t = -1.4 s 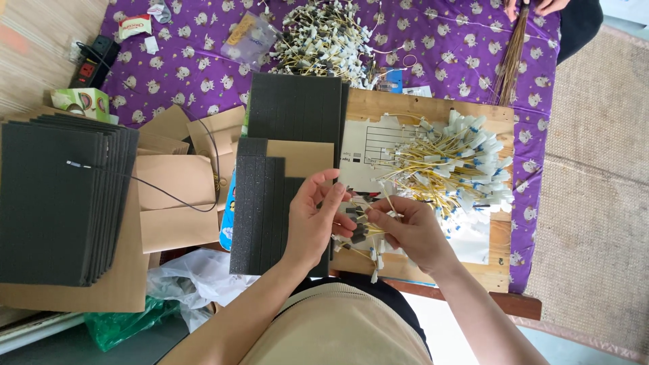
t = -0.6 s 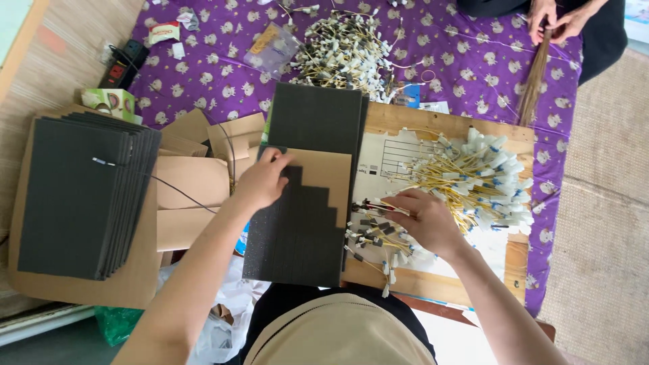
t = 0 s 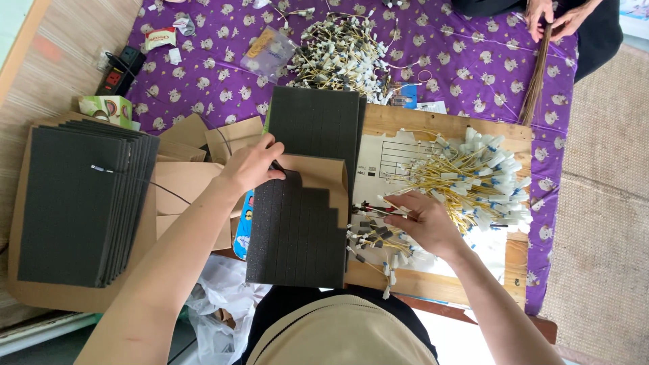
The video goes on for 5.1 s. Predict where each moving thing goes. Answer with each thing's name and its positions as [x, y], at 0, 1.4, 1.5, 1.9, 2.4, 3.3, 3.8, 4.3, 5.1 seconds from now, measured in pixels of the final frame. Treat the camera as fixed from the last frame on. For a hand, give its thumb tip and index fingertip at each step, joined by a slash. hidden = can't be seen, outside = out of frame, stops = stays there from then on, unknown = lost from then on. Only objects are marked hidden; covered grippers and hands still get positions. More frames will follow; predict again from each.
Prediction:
small dark gray foam strip: [277, 165] [277, 160] [277, 159] [280, 159] [281, 158] [369, 216] [376, 214] [377, 212] [380, 210]
left hand: [282, 179]/[275, 158] [279, 179]/[266, 155] [279, 177]/[284, 135] [277, 162]/[276, 156] [283, 167]/[278, 159] [363, 226]/[363, 225] [375, 218]/[372, 225] [381, 209]/[375, 222] [398, 238]/[394, 253]

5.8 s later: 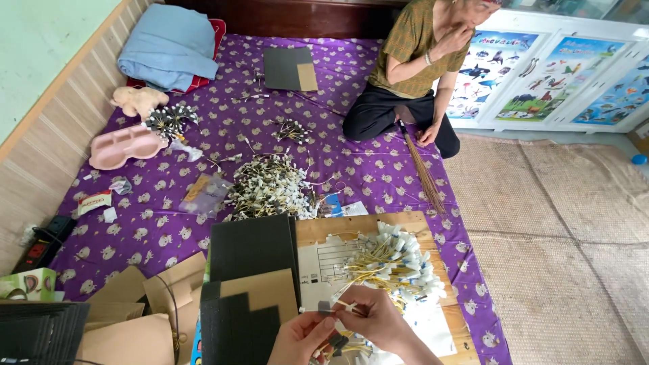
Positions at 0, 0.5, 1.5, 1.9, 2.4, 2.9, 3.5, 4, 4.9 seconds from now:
yellow wire with white connectors: [329, 311] [331, 314] [326, 327] [325, 323] [314, 341] hidden hidden hidden hidden
yellow wire with white connectors: hidden hidden hidden [344, 319] [344, 315] [328, 331] [320, 314] stops
small dark gray foam strip: [323, 307] [327, 304] [322, 328] [321, 324] hidden hidden hidden hidden hidden
left hand: [332, 318]/[339, 319] [331, 316]/[336, 310] [332, 333]/[324, 313] [318, 337]/[311, 290] [322, 341]/[318, 320] [317, 327]/[319, 322] [307, 311]/[310, 313] [324, 339]/[314, 326] [211, 300]/[226, 279]
right hand: [335, 310]/[337, 315] [335, 317]/[339, 316] [335, 331]/[333, 325] [336, 329]/[333, 323] [330, 329]/[324, 329] [322, 339]/[317, 338] [325, 316]/[329, 325] [329, 320]/[325, 323] [337, 314]/[323, 306]

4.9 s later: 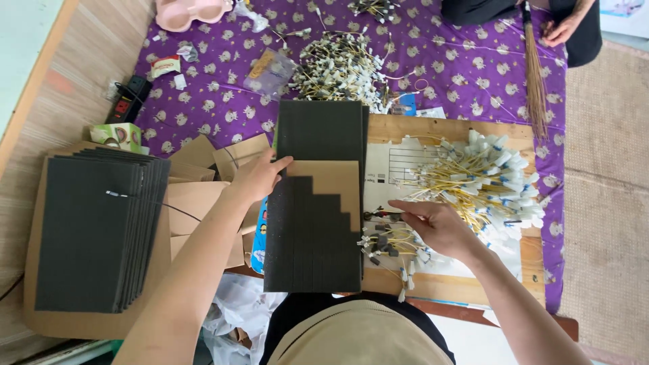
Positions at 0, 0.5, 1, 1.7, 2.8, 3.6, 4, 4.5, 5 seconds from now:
yellow wire with white connectors: [393, 212] [393, 213] [392, 212] [394, 211] [397, 212] [404, 213] [405, 215] [407, 218] [397, 236]
small dark gray foam strip: [282, 168] [280, 170] [309, 180] [396, 218] [398, 215] [411, 211] [414, 214] [423, 215] hidden
left hand: [276, 178]/[291, 161] [280, 180]/[276, 170] [307, 187]/[304, 181] [394, 226]/[389, 229] [394, 229]/[404, 247] [404, 229]/[403, 206] [405, 229]/[403, 216] [369, 195]/[391, 196] [401, 243]/[406, 228]
right hand: [408, 215]/[393, 204] [407, 215]/[390, 207] [408, 218]/[392, 208] [407, 215]/[392, 209] [406, 210]/[401, 208] [412, 219]/[410, 219] [416, 216]/[412, 213] [415, 227]/[412, 225] [402, 241]/[399, 244]

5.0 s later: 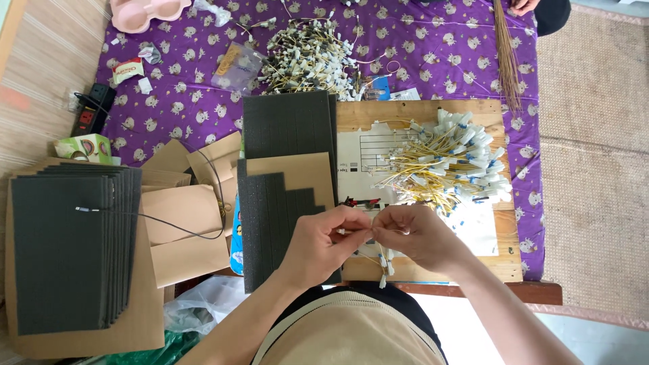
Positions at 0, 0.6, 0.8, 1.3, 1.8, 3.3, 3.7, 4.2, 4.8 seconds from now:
yellow wire with white connectors: hidden hidden [426, 157] [369, 201] [369, 202] [368, 204] [369, 204] [374, 210] [379, 221]
small dark gray foam strip: [242, 167] [242, 167] [243, 169] [244, 172] [244, 174] [364, 210] [365, 208] [371, 198] [375, 222]
left hand: [370, 236]/[375, 221] [338, 221]/[344, 216] [257, 185]/[257, 173] [246, 181]/[253, 169] [248, 184]/[239, 175] [371, 211]/[362, 222] [370, 207]/[361, 226] [346, 196]/[375, 205] [378, 227]/[372, 203]
right hand: [374, 234]/[371, 237] [419, 163]/[417, 167] [426, 154]/[420, 147] [368, 198]/[370, 200] [371, 198]/[370, 200] [379, 205]/[374, 202] [379, 207]/[373, 203] [389, 209]/[386, 211] [391, 226]/[387, 227]

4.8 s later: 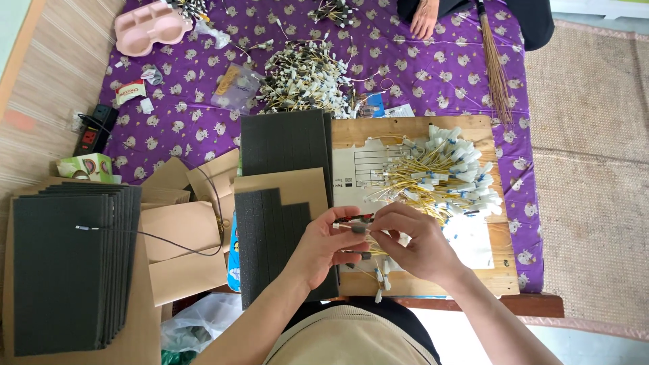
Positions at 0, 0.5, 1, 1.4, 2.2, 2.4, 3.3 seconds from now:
yellow wire with white connectors: [366, 229] [367, 230] [363, 242] [365, 239] hidden hidden hidden
yellow wire with white connectors: hidden hidden hidden hidden [399, 181] [409, 185] [366, 213]
left hand: [365, 235]/[360, 212] [353, 233]/[350, 202] [368, 255]/[362, 216] [356, 241]/[361, 231] [299, 225]/[310, 207] [302, 226]/[307, 207] [312, 219]/[304, 212]
right hand: [376, 234]/[372, 235] [377, 232]/[373, 235] [375, 242]/[370, 247] [389, 216]/[384, 217] [398, 175]/[397, 175] [397, 180]/[397, 179] [371, 216]/[368, 208]

